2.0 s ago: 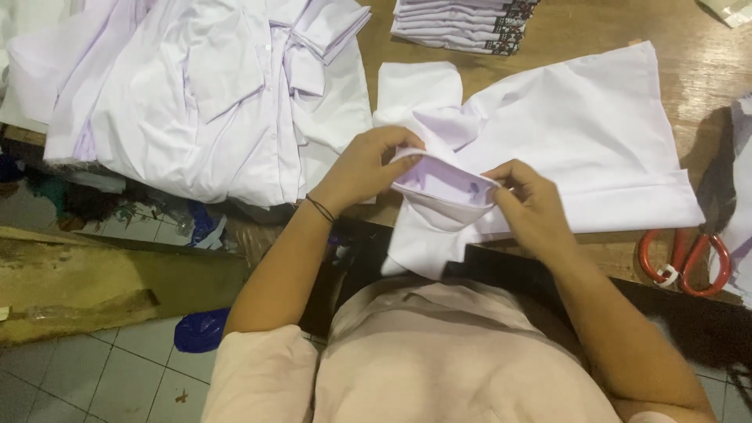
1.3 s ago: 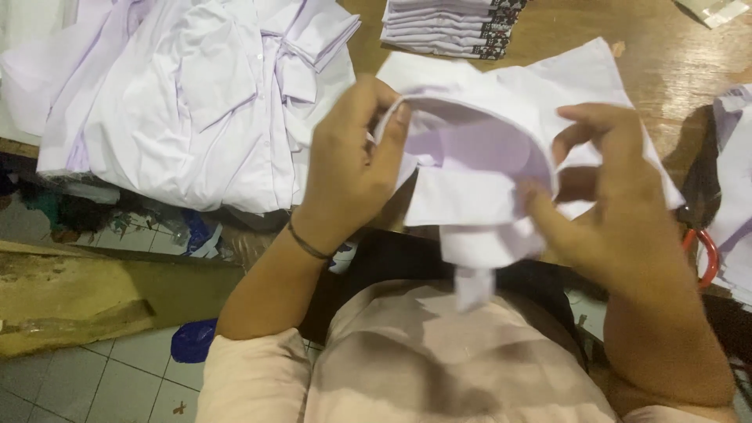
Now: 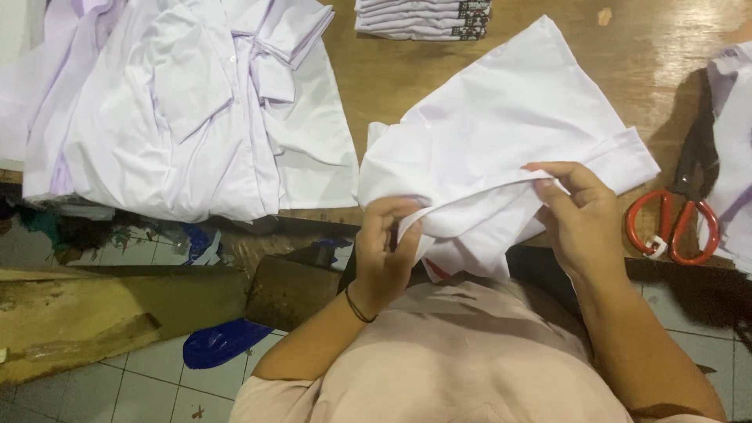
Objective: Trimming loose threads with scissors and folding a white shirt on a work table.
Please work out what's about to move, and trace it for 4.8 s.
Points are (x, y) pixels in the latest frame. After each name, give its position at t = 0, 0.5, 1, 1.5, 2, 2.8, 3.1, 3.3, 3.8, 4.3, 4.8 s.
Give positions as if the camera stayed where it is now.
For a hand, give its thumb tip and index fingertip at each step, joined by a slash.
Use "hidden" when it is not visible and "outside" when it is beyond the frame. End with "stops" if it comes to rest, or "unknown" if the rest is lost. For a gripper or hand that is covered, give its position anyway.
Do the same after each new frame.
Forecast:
left hand: (418, 223)/(412, 207) (411, 225)/(421, 220) (414, 223)/(426, 212) (446, 227)/(453, 214) (440, 233)/(446, 224) (454, 242)/(455, 241) (462, 248)/(442, 211) (484, 237)/(466, 206) (398, 207)/(427, 182) (415, 220)/(433, 154) (459, 177)/(472, 169)
right hand: (535, 184)/(532, 171) (531, 194)/(526, 184) (510, 214)/(501, 203) (474, 208)/(488, 230) (478, 212)/(500, 234) (482, 191)/(507, 209) (465, 189)/(468, 201) (452, 172)/(450, 183) (468, 228)/(487, 208) (504, 169)/(497, 162) (497, 168)/(481, 168)

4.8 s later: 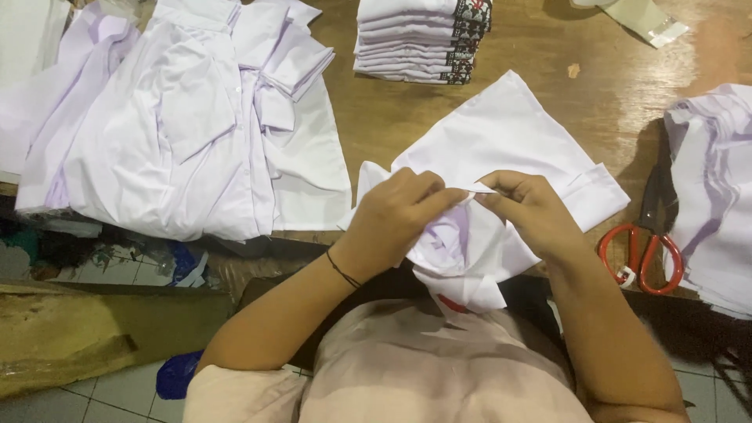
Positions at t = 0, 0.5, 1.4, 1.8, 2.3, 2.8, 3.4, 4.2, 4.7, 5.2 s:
white collared shirt: (484, 186) (486, 185) (489, 188) (487, 187) (488, 191) (486, 195) (484, 197) (477, 203) (482, 201) (484, 203)
left hand: (446, 202)/(457, 196) (426, 192)/(434, 193) (443, 178)/(438, 176) (433, 185)/(430, 184) (449, 174)/(443, 167) (439, 161)/(471, 169) (430, 208)/(442, 165) (427, 177)/(437, 143) (436, 176)/(433, 130) (484, 215)/(471, 208)
right hand: (480, 197)/(466, 196) (487, 201)/(479, 223) (481, 214)/(480, 229) (490, 212)/(486, 203) (483, 202)/(484, 202) (481, 209)/(492, 143) (519, 132)/(541, 156) (530, 104)/(553, 153) (535, 108)/(547, 158) (508, 129)/(524, 170)

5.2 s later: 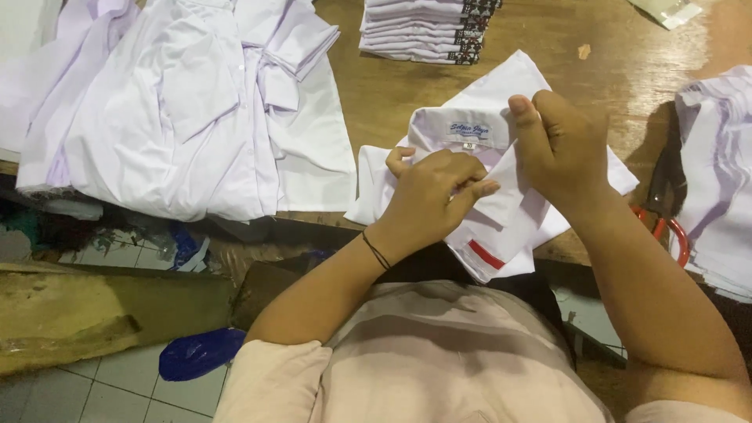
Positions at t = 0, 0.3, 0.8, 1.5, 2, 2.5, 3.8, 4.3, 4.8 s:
white collared shirt: (493, 176) (492, 173) (490, 176) (495, 174) (518, 162) (512, 166) (422, 190) (499, 55) (450, 29)
left hand: (494, 187)/(480, 182) (486, 188)/(484, 192) (443, 197)/(426, 144) (429, 157)/(405, 142) (438, 186)/(425, 156) (374, 152)/(349, 142) (290, 235)/(265, 221) (283, 191)/(278, 174) (296, 174)/(310, 161)
right hand: (520, 99)/(535, 143) (536, 99)/(562, 145) (552, 139)/(563, 168) (482, 128)/(521, 139) (447, 201)/(467, 155) (497, 209)/(506, 205) (551, 208)/(550, 209) unknown

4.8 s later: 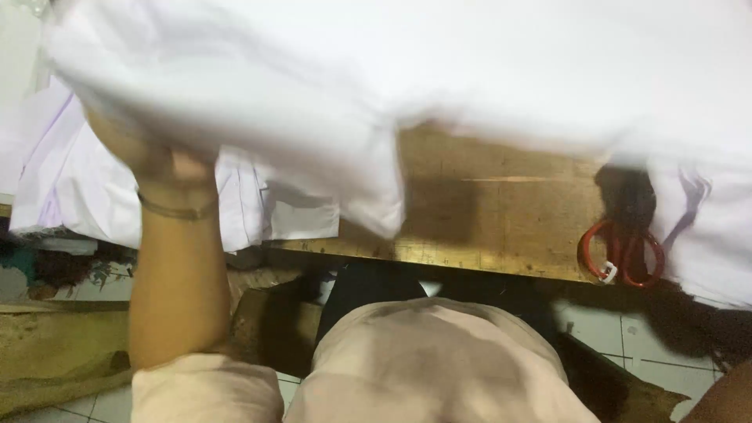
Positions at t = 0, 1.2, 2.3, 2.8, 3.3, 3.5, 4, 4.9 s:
white collared shirt: (411, 71) (431, 193) (440, 168) stops
left hand: (272, 212)/(288, 198) (277, 294)/(281, 298) (291, 221)/(302, 202) (289, 219)/(292, 185) (297, 216)/(289, 179) (292, 213)/(280, 178) (333, 223)/(337, 201) (300, 158)/(300, 146)
right hand: (706, 250)/(700, 230) (604, 278)/(590, 265) (579, 212)/(585, 213) (577, 212)/(588, 214) (378, 219)/(362, 185) (351, 188)/(346, 183) (347, 180)/(341, 173) (501, 159)/(502, 150)

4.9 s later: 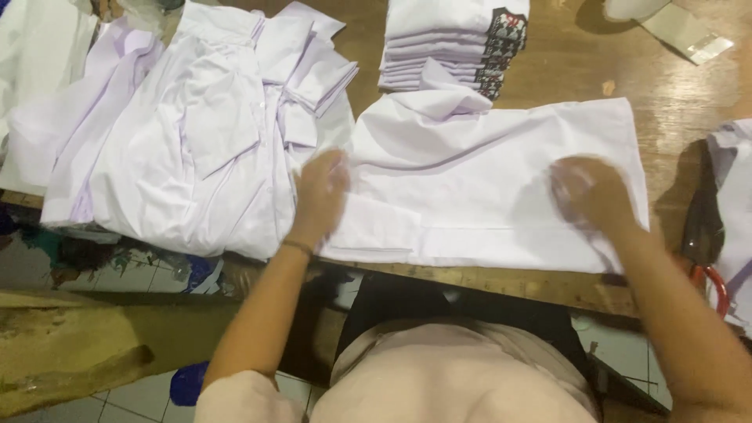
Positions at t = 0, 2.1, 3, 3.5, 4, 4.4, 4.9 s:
white collared shirt: (488, 182) (486, 183) (469, 187) (488, 185) (490, 181) stops
left hand: (342, 169)/(340, 155) (339, 211)/(321, 210) (324, 235)/(324, 230) (335, 216)/(329, 209) (367, 225)/(360, 199) (362, 180)/(365, 184) (385, 82)/(377, 89)
right hand: (555, 179)/(555, 170) (613, 252)/(620, 233) unknown

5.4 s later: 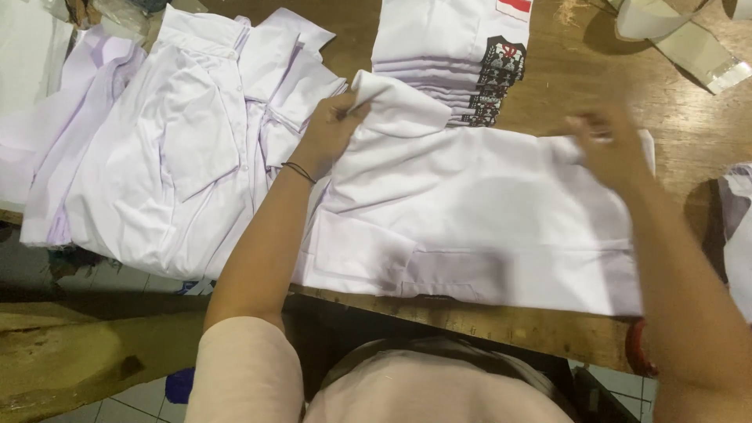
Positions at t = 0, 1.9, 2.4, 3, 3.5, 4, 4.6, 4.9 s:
white collared shirt: (476, 214) (416, 211) (433, 217) (453, 216) (474, 216) (470, 217) (470, 219) (476, 215)
left hand: (369, 104)/(376, 111) (362, 131)/(369, 104) (379, 85)/(383, 54) (352, 41)/(361, 40) (334, 142)/(340, 145) (333, 176)/(331, 165) (329, 175)/(310, 156) (357, 140)/(343, 107)
right hand: (571, 122)/(572, 115) (462, 57)/outside (413, 52)/(425, 50) (441, 94)/(461, 87) (399, 188)/(399, 163) (401, 185)/(401, 164) (428, 175)/(425, 155) (609, 148)/(612, 123)

